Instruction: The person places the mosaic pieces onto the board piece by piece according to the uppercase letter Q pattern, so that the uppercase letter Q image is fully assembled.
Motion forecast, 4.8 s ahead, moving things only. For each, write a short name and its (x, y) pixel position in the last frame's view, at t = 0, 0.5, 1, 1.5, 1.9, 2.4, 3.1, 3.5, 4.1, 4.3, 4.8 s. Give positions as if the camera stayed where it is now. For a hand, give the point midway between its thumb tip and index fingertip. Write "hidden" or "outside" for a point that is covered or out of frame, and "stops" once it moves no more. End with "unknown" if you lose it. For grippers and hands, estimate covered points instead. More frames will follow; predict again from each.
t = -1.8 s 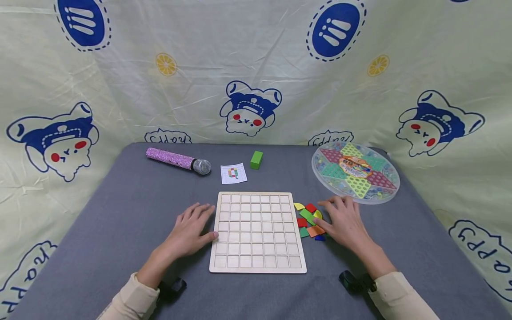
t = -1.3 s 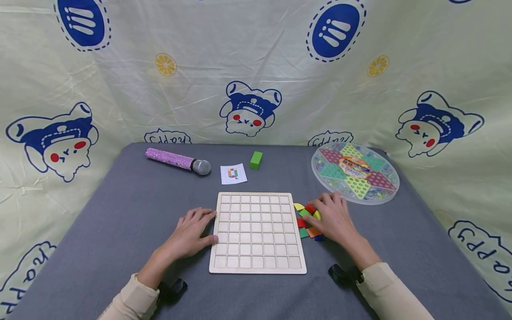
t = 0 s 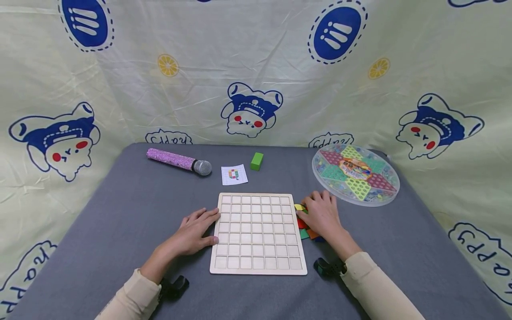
yellow quarter-circle tile: (299, 207) (300, 206) (300, 205) (299, 204) (284, 205) (260, 207) (247, 208) stops
right hand: (308, 207) (310, 206) (312, 206) (311, 205) (296, 205) (273, 206) (260, 206) (259, 208) (259, 208) (259, 208) (266, 205)

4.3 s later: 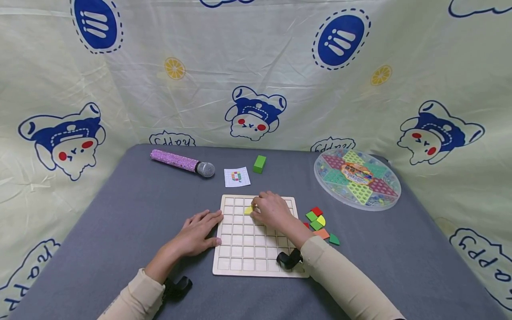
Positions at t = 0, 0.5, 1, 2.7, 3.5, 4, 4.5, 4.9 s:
right hand: (261, 210) (269, 207) (293, 211) (325, 220) (316, 225) (313, 221) stops

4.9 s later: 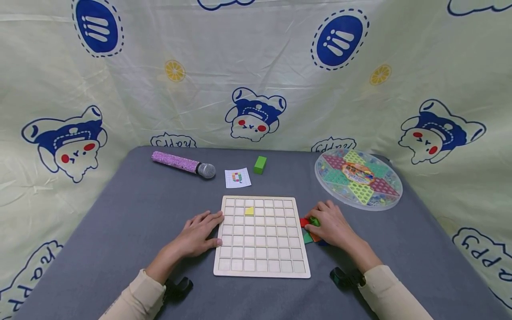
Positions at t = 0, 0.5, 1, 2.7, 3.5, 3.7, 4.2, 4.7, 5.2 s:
red square tile: (305, 222) (291, 216) (270, 212) (259, 211) stops
right hand: (313, 222) (301, 216) (280, 211) (269, 211) (293, 211) (300, 214) (318, 228) (335, 232) (334, 221)

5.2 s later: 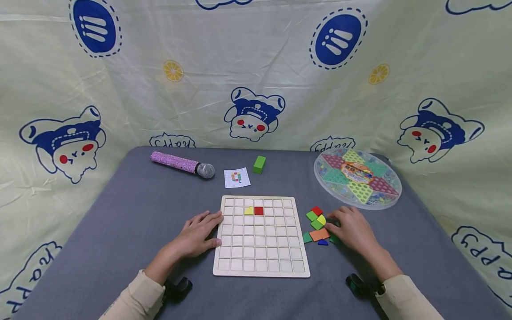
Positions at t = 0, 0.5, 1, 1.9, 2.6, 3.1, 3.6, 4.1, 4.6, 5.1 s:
yellow quarter-circle tile: (322, 220) (323, 216) (324, 214) (324, 212) (296, 211) (276, 211) (268, 210) stops
right hand: (334, 220) (334, 217) (332, 216) (331, 211) (304, 212) (284, 211) (277, 211) (276, 211) (276, 211) (286, 208)

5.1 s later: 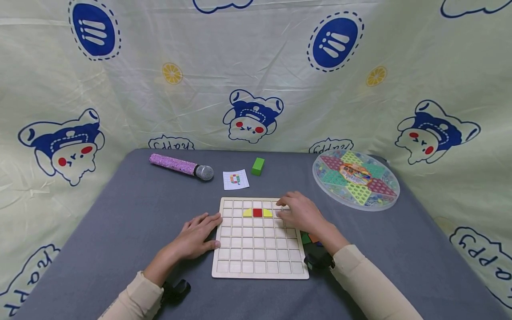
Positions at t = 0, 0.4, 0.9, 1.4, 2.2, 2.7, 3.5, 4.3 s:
light green square tile: (315, 225) (315, 225) (315, 225) (315, 225) (315, 225) (291, 223) (268, 221) (268, 221)
right hand: (285, 209) (302, 215) (321, 222) (322, 224) (324, 225) (299, 223) (278, 220) (277, 220)

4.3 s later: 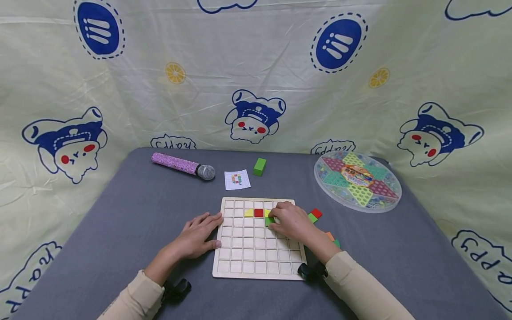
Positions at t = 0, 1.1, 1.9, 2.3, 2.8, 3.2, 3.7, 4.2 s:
light green square tile: (313, 218) (313, 218) (311, 218) (310, 220) (310, 220) (303, 221) (284, 229) (272, 230)
right hand: (278, 221) (306, 219) (317, 217) (318, 218) (318, 220) (311, 222) (292, 228) (281, 231)

